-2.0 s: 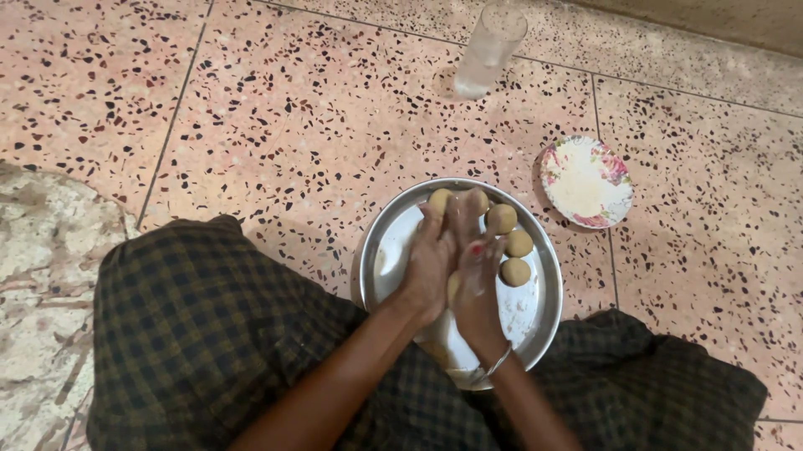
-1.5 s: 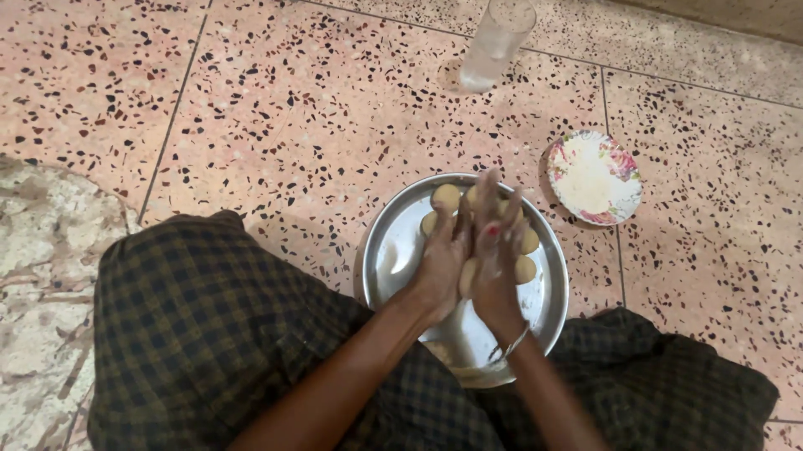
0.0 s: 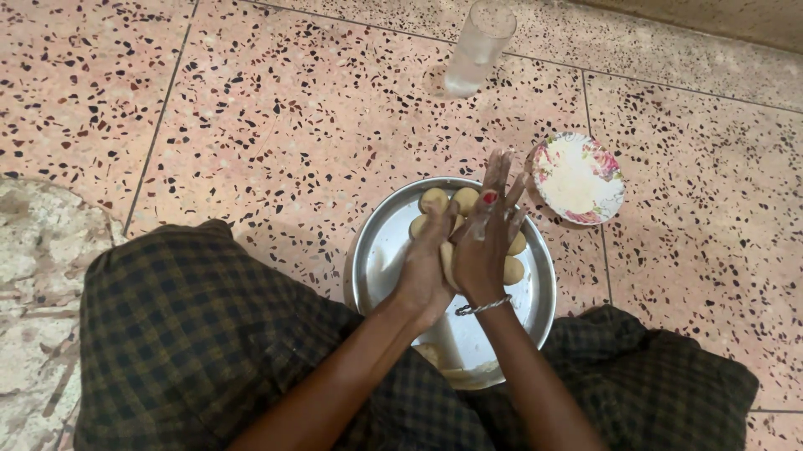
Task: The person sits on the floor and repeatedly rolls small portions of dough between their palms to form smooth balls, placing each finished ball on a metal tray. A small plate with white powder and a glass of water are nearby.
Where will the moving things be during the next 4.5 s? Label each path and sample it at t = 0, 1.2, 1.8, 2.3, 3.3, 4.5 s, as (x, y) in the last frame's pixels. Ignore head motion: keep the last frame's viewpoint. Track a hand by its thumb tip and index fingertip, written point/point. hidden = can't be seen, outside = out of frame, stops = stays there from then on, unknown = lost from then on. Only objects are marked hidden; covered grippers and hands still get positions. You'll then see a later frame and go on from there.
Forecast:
left hand: (425, 211)/(459, 209) (409, 208)/(439, 198) (415, 211)/(444, 204) (417, 214)/(451, 203) (432, 219)/(441, 193) (407, 212)/(452, 206)
right hand: (504, 193)/(501, 161) (434, 258)/(423, 200) (439, 239)/(434, 192) (446, 253)/(430, 200) (434, 221)/(443, 172) (439, 255)/(429, 199)

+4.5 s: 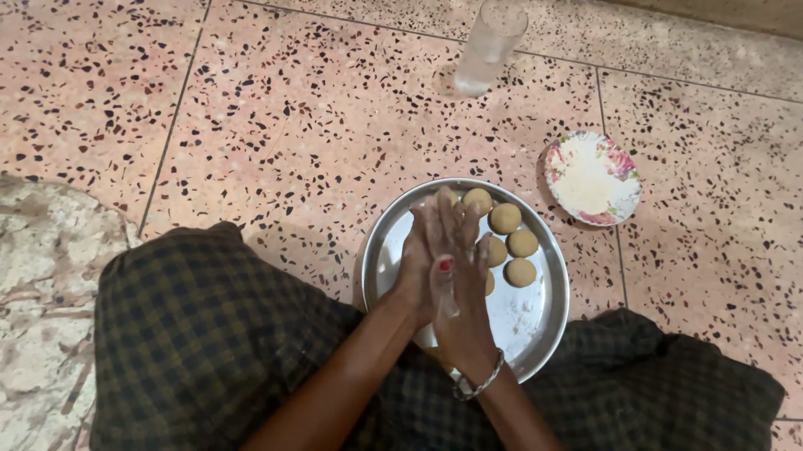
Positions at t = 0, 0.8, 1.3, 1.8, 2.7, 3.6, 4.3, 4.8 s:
smooth dough ball: hidden hidden hidden (462, 282) (471, 274) (448, 298) (473, 277) (469, 272)
left hand: (413, 214)/(459, 208) (437, 225)/(480, 212) (432, 208)/(474, 204) (446, 209)/(498, 218) (427, 203)/(493, 216) (408, 203)/(482, 209) (422, 204)/(489, 203) (430, 198)/(470, 191)
right hand: (443, 257)/(434, 201) (467, 222)/(456, 169) (469, 223)/(461, 168) (483, 234)/(475, 182) (494, 215)/(492, 164) (462, 267)/(458, 199) (499, 222)/(500, 166) (504, 222)/(500, 162)

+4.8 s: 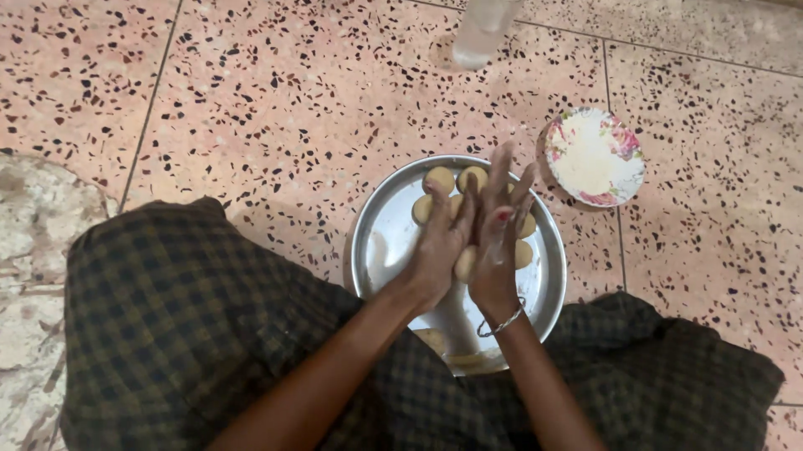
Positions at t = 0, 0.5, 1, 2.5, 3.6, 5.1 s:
smooth dough ball: (465, 263) (462, 292) (455, 294) (440, 287) (472, 282) (461, 277)
left hand: (428, 186)/(470, 180) (425, 211)/(479, 207) (426, 205)/(486, 199) (410, 196)/(479, 213) (450, 211)/(503, 222) (443, 199)/(499, 212)
right hand: (502, 212)/(501, 150) (501, 243)/(498, 182) (484, 259)/(486, 194) (464, 233)/(458, 178) (507, 212)/(511, 160) (486, 212)/(483, 152)

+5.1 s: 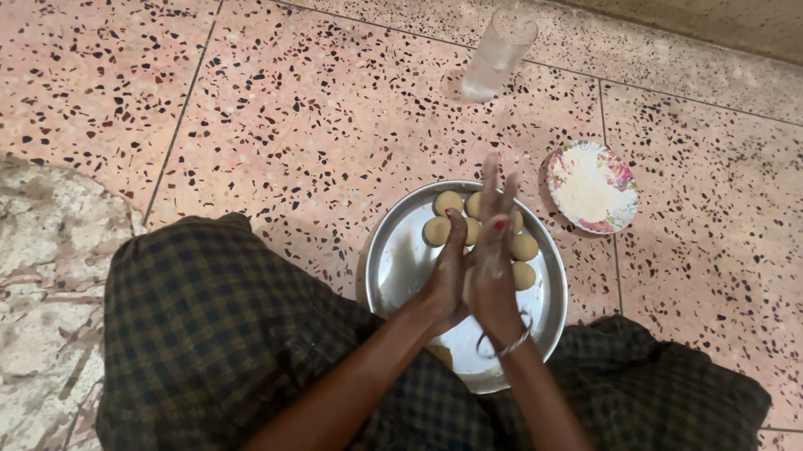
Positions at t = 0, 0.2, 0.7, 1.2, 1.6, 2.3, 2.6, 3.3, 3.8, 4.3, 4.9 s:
smooth dough ball: (468, 288) (463, 303) (466, 297) (483, 290) (477, 288) (459, 299) (476, 293) (455, 302) (459, 293) (465, 290) (471, 289)
left hand: (451, 213)/(501, 227) (436, 209)/(501, 218) (437, 207)/(491, 211) (455, 217)/(499, 218) (445, 215)/(495, 222) (438, 215)/(490, 219) (452, 215)/(514, 236) (425, 209)/(484, 205) (418, 205)/(489, 203) (428, 207)/(490, 212) (450, 209)/(489, 215)
right hand: (498, 225)/(491, 170) (490, 262)/(480, 203) (507, 245)/(499, 185) (529, 237)/(517, 175) (517, 237)/(506, 178) (496, 258)/(482, 200) (511, 230)/(506, 180) (476, 265)/(478, 201) (487, 247)/(485, 194) (507, 236)/(504, 184) (492, 242)/(496, 176)

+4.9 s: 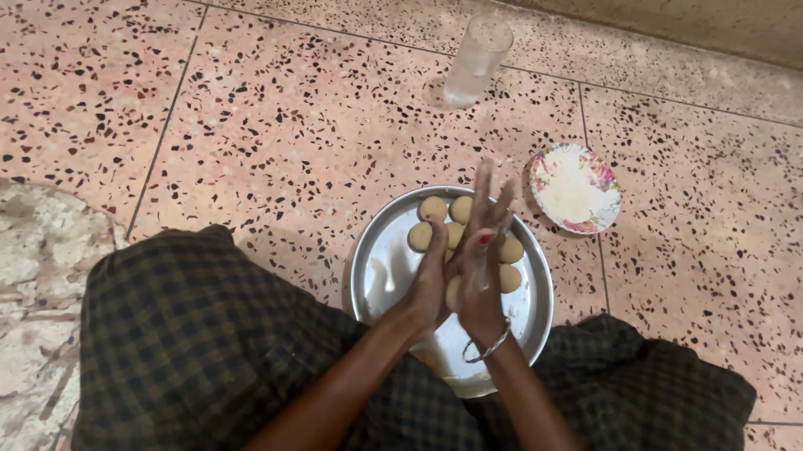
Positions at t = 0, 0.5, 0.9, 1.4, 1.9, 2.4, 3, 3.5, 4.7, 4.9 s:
smooth dough ball: (453, 293) hidden hidden hidden (422, 278) (410, 252) (384, 241) hidden (393, 234) (393, 234)
small lump of dough: (427, 361) (427, 361) (427, 361) (427, 361) (427, 361) (427, 361) (427, 361) hidden (451, 294) (427, 288)
left hand: (428, 214)/(471, 217) (408, 221)/(444, 201) (408, 227)/(446, 199) (406, 225)/(447, 209) (368, 192)/(446, 184) (312, 196)/(353, 185) (321, 204)/(353, 195) (383, 212)/(407, 223) (407, 239)/(436, 253) (401, 228)/(448, 243)
right hand: (468, 246)/(470, 179) (445, 262)/(444, 193) (433, 269)/(440, 199) (448, 244)/(455, 183) (435, 284)/(432, 252) (412, 255)/(432, 234) (397, 246)/(398, 228) (417, 348)/(413, 335) (463, 286)/(459, 279) (441, 308)/(439, 282)

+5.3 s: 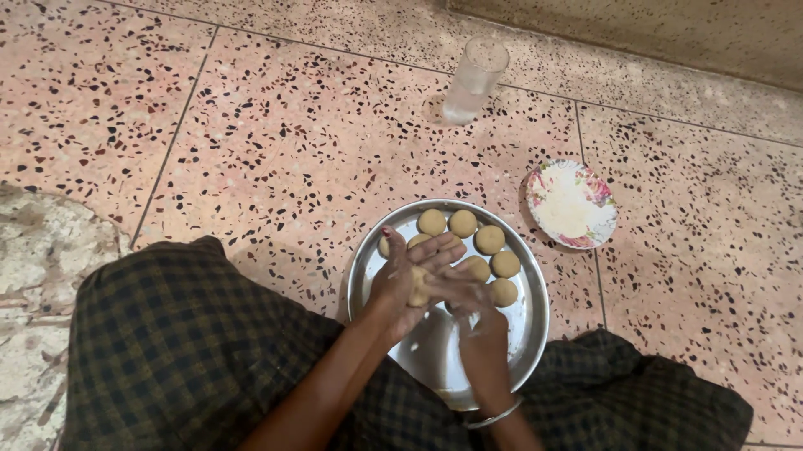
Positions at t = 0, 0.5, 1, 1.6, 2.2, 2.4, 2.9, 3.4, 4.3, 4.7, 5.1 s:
small lump of dough: (418, 287) hidden hidden hidden hidden (431, 262) (427, 271) (424, 278) hidden hidden (430, 280)
left hand: (385, 231)/(450, 240) (384, 223)/(436, 206) (373, 218)/(433, 214) (428, 246)/(455, 255) (409, 226)/(414, 259) (408, 229)/(447, 245) (404, 228)/(445, 242) (409, 227)/(431, 259) (369, 224)/(429, 231) (388, 219)/(445, 231) (416, 225)/(460, 250)
right hand: (451, 306)/(434, 282) (388, 277)/(392, 229) (490, 236)/(462, 277) (432, 270)/(431, 235) (466, 257)/(466, 222) (439, 255)/(435, 235) (518, 243)/(490, 274) (500, 264)/(487, 228) (405, 263)/(398, 243) (495, 234)/(470, 259) (482, 269)/(480, 221)

